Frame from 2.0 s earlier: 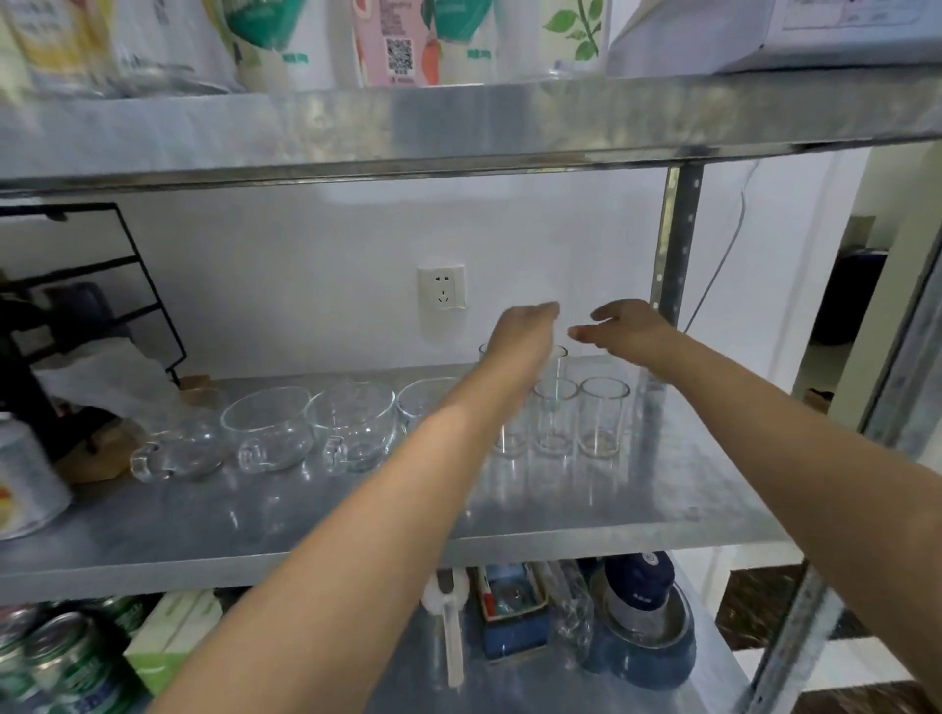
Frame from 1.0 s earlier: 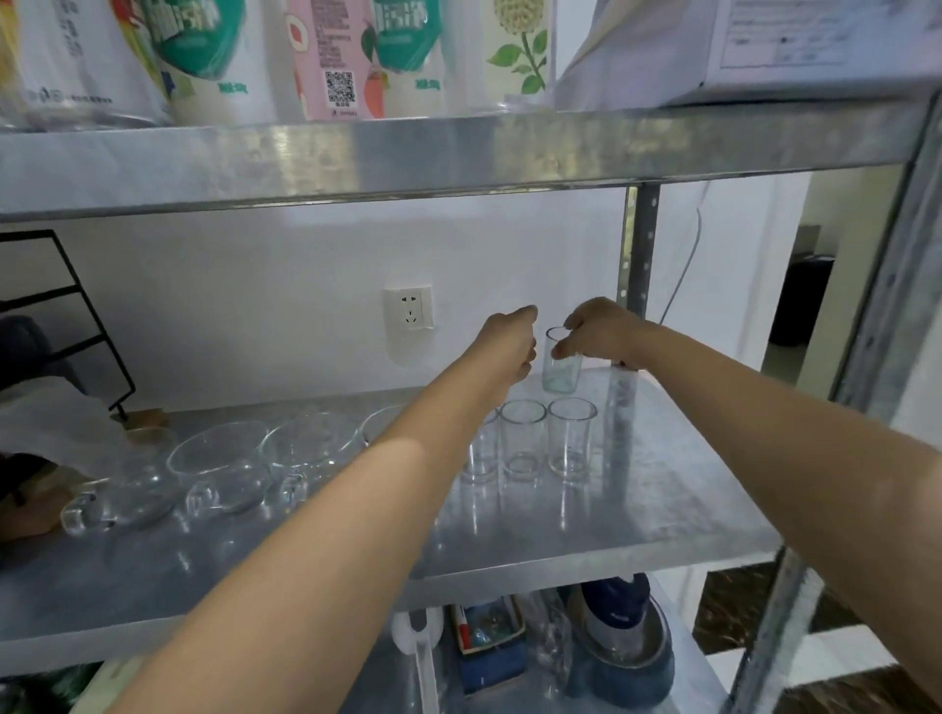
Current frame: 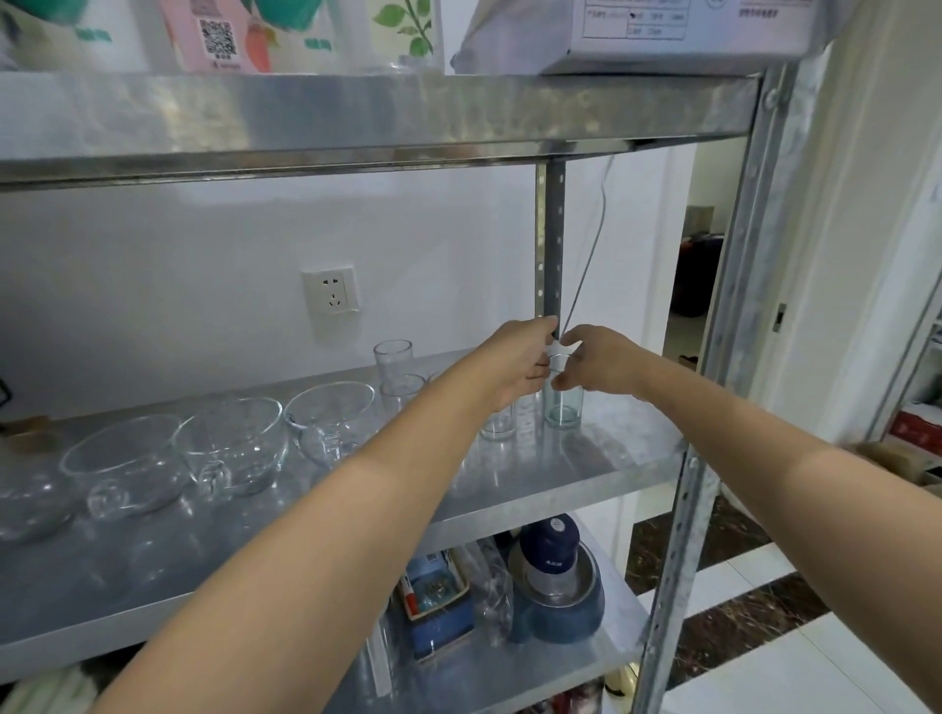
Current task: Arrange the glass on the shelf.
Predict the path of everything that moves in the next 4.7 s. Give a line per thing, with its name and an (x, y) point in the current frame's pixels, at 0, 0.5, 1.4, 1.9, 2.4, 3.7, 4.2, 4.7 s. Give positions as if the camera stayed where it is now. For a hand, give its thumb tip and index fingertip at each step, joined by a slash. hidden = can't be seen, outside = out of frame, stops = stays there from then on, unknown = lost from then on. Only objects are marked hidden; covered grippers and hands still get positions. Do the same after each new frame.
green-tinted glass tumbler: (562, 393) (541, 397) stops
clear glass tumbler: (395, 367) (395, 367) (395, 367) (385, 360) (506, 289) (581, 394) (579, 392) (584, 385)
left hand: (556, 326)/(558, 346) (511, 286)/(514, 312) (363, 279)/(378, 302) (339, 299)/(352, 319) (463, 294)/(450, 299) (561, 376)/(544, 334) (558, 385)/(530, 361) (535, 409)/(549, 416)
right hand: (550, 389)/(561, 345) (527, 392)/(537, 347) (402, 330)/(423, 297) (379, 364)/(389, 326) (495, 277)/(513, 225) (568, 398)/(592, 345) (568, 401)/(588, 373) (569, 410)/(554, 421)

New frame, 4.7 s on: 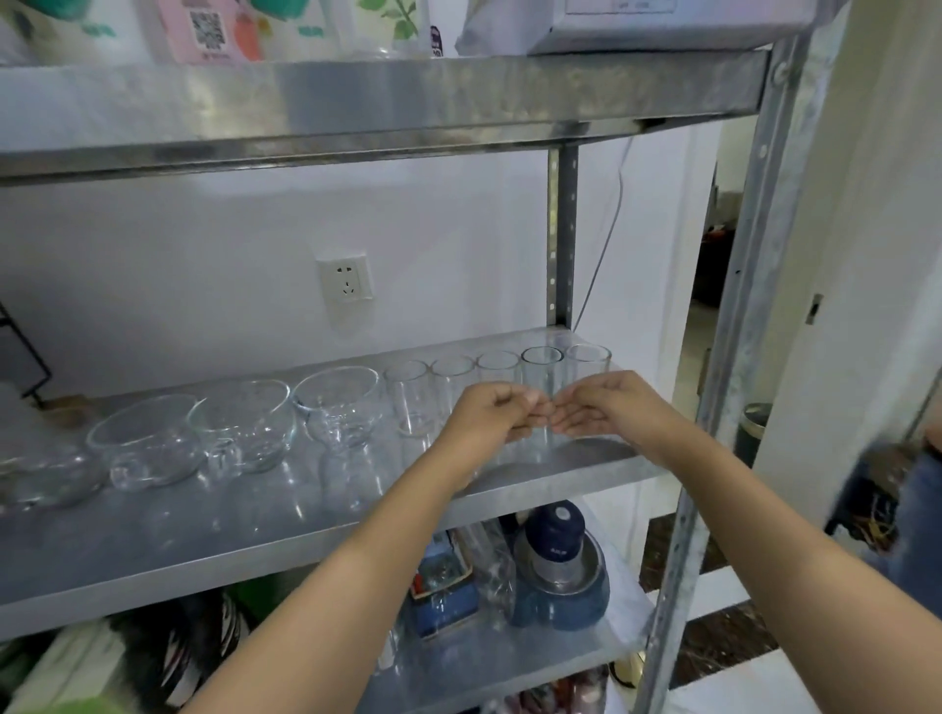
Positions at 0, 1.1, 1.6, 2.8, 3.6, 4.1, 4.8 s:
round glass mug with handle: (52, 471) (52, 471) (52, 471) (52, 471) (16, 460) outside outside
left hand: (534, 396)/(548, 402) (465, 413)/(481, 414) (221, 457)/(196, 456) outside outside outside (120, 482)/(138, 479)
right hand: (570, 398)/(555, 409) (497, 395)/(484, 399) (322, 451)/(330, 449) (119, 499)/(130, 494) (118, 482)/(100, 487) (116, 485)/(108, 490) (196, 473)/(205, 473)

